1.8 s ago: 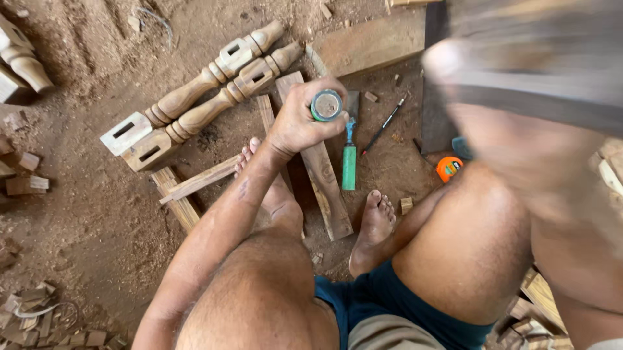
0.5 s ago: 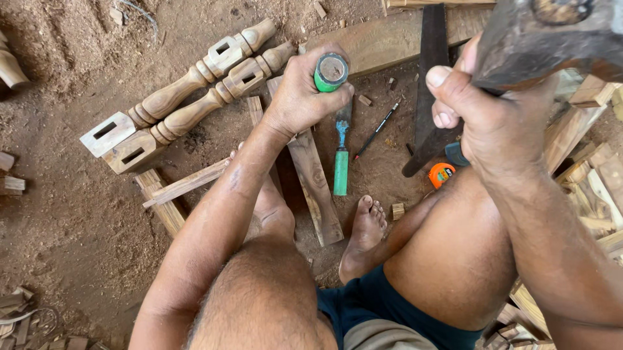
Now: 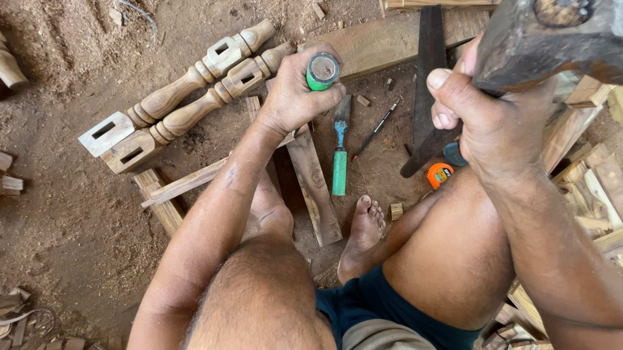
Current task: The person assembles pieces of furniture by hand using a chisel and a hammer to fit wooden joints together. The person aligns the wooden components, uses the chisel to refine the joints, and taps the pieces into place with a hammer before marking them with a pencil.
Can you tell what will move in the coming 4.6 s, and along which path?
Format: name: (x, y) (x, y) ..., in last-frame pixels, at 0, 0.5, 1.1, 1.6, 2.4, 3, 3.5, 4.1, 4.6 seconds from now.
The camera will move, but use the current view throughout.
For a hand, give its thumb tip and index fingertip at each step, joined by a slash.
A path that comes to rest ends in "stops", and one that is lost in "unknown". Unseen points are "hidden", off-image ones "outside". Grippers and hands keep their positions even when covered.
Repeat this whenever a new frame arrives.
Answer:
narrow chisel with green handle: (321, 74) (328, 97) (313, 97) (321, 91) (303, 70) (295, 64) (304, 70) (304, 76) (312, 105)
adze-headed hammer: (535, 53) (531, 47) (389, 84) (459, 57) (441, 48) (443, 33) (425, 29) (362, 48) (387, 64)
left hand: (340, 92)/(337, 76) (344, 113)/(344, 95) (335, 116)/(338, 92) (338, 101)/(333, 87) (327, 72)/(318, 59) (319, 65)/(315, 49) (328, 73)/(323, 58) (328, 93)/(334, 68) (328, 119)/(327, 104)
right hand: (438, 77)/(465, 73) (432, 75)/(449, 87) (373, 92)/(366, 85) (376, 106)/(386, 73) (397, 80)/(412, 63) (393, 42)/(411, 50) (392, 57)/(410, 53) (372, 74)/(380, 69) (385, 91)/(394, 88)

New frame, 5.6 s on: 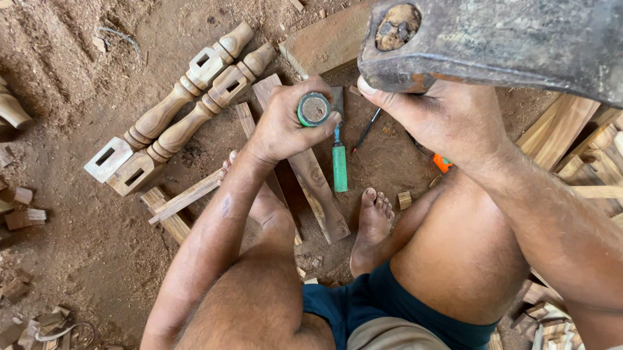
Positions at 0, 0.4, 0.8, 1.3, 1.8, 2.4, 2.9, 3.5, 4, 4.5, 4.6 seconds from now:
narrow chisel with green handle: (312, 111) (303, 122) (297, 121) (334, 58) (375, 67) (323, 44) (295, 103) (186, 111) (177, 283) (164, 297) (156, 327)
adze-headed hammer: (477, 49) (378, 114) (348, 94) (410, 46) (492, 30) (424, 35) (454, 35) (362, 73) (383, 116) (388, 116) (384, 120)
left hand: (336, 120)/(328, 103) (332, 139)/(336, 108) (320, 131)/(325, 107) (347, 64)/(343, 43) (371, 86)/(376, 63) (334, 51)/(321, 39) (320, 115)/(308, 103) (130, 82)/(137, 95) (169, 247)/(154, 246) (182, 248)/(175, 247) (201, 219)/(203, 214)
right hand: (369, 91)/(380, 69) (345, 109)/(346, 101) (361, 110)/(364, 105) (393, 87)/(402, 54) (455, 38)/(471, 37) (425, 61)/(436, 30) (396, 67)/(403, 42) (389, 87)/(379, 55) (403, 140)/(398, 119) (407, 129)/(397, 102) (408, 129)/(394, 104)

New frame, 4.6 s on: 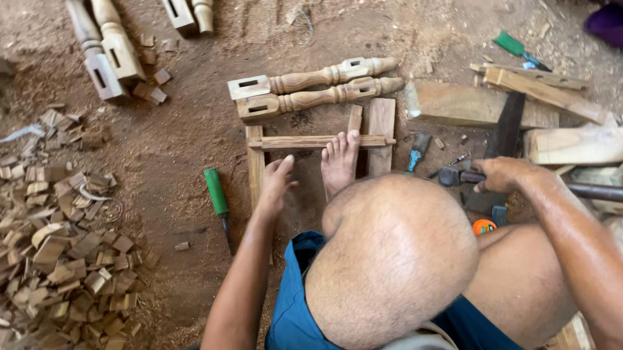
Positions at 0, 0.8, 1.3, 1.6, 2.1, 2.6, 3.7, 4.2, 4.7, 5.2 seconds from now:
adze-headed hammer: (459, 177) (489, 171) (571, 160) (450, 153) (399, 125) (381, 122) (377, 115) (207, 22) (214, 37) (340, 149)
wooden rail with tenon ends: (311, 142) (268, 111) (154, 69) (152, 66) (158, 31) (188, 44) (229, 62) (223, 73) (228, 80) (230, 88)
left hand: (288, 159)/(284, 160) (243, 103)/(231, 113) (126, 63)/(130, 64) (91, 58)/(99, 47) (122, 15)/(128, 6) (174, 52)/(186, 36) (236, 71)/(225, 48) (231, 78)/(223, 62) (239, 85)/(226, 74) (240, 98)/(225, 81)
right hand: (477, 191)/(473, 171) (496, 186)/(492, 159) (470, 129)/(482, 114) (397, 134)/(399, 128) (365, 125)/(368, 120) (362, 124)/(366, 120) (326, 124)/(331, 120) (273, 61)/(260, 38) (283, 64)/(276, 44) (365, 173)/(365, 155)

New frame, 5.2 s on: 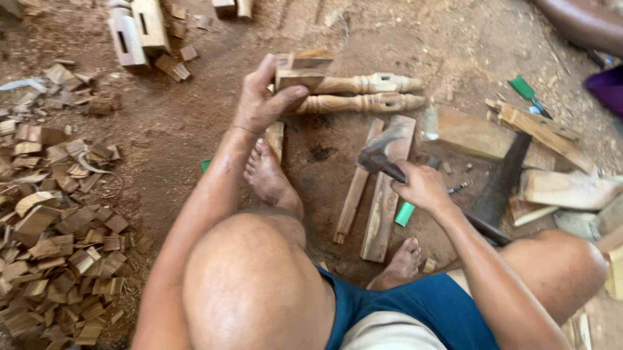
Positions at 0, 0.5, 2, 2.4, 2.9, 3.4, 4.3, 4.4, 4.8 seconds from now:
adze-headed hammer: (383, 158) (399, 192) (382, 180) stops
wooden rail with tenon ends: (300, 76) (309, 133) (305, 184) (304, 182) (308, 190) (309, 185) stops
black pencil: (456, 188) (456, 188) (475, 114) (343, 66) (319, 58) (309, 67) (306, 73) (297, 75) (294, 77)
tan turned wooden leg: (349, 103) (361, 105) (334, 92) stops
left hand: (307, 88)/(294, 67) (315, 146)/(310, 119) (306, 184)/(294, 173) (304, 181)/(292, 168) (305, 190)/(294, 184) (310, 188)/(306, 182) (306, 182)/(301, 176) stops
right hand: (393, 185)/(394, 167) (402, 208)/(407, 197) (457, 116)/(459, 115) (337, 75)/(338, 76) (315, 69)/(318, 72) (305, 78)/(310, 81) (302, 82)/(307, 91) (297, 86)/(301, 96) (298, 87)/(299, 92)

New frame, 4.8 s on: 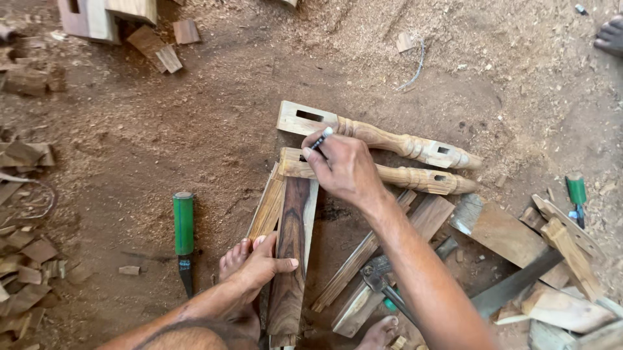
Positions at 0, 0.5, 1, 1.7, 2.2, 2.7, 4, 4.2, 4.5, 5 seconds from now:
adze-headed hammer: (380, 275) (380, 275) (397, 257) (402, 228) (353, 175) (349, 147) (379, 179) stops
wooden rail with tenon ends: (292, 258) (296, 251) (333, 259) (380, 171) (388, 190) (362, 164) (379, 42) (345, 33) (357, 38) (367, 66)
black pencil: (317, 142) (364, 184) (334, 236) stops
tan turned wooden leg: (385, 174) (385, 174) (411, 196) (357, 170) stops
left hand: (299, 264)/(284, 234) (299, 256)/(281, 217) (308, 245)/(329, 229) (370, 209)/(375, 150) (370, 219)/(375, 168) (365, 214)/(370, 165) (361, 83)/(362, 17) (335, 75)/(331, 8) (357, 74)/outside (355, 104)/(363, 39)
right hand: (317, 147)/(316, 146) (358, 191)/(372, 208) (420, 262)/(425, 251) (396, 257)/(407, 241) (347, 201)/(362, 188) (349, 198)/(358, 187) (351, 97)/(358, 68) (333, 91)/(345, 52) (336, 86)/(350, 50) (384, 156)/(396, 146)

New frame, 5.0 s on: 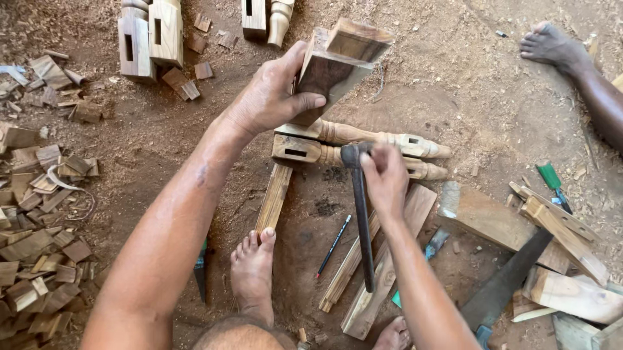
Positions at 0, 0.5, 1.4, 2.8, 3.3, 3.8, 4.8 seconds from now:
adze-headed hammer: (354, 165) (359, 166) (359, 163) (358, 164) (333, 217) (328, 213) (328, 213)
wooden rail with tenon ends: (331, 73) (334, 73) (340, 69) (333, 71) (340, 73) (335, 76) (273, 75)
turned wooden leg with pale ends: (357, 136) (357, 136) (357, 136) (357, 136) (357, 136) (346, 143) (351, 144)
left hand: (326, 101)/(325, 55) (330, 104)/(330, 61) (327, 105)/(325, 71) (324, 104)/(321, 64) (323, 110)/(325, 75) (318, 111)/(321, 78) outside
right hand: (364, 156)/(375, 149) (355, 214)/(367, 204) (354, 214)/(366, 204) (361, 220)/(368, 216) (379, 247)/(379, 235) (328, 173)/(335, 140) (333, 169)/(328, 143)

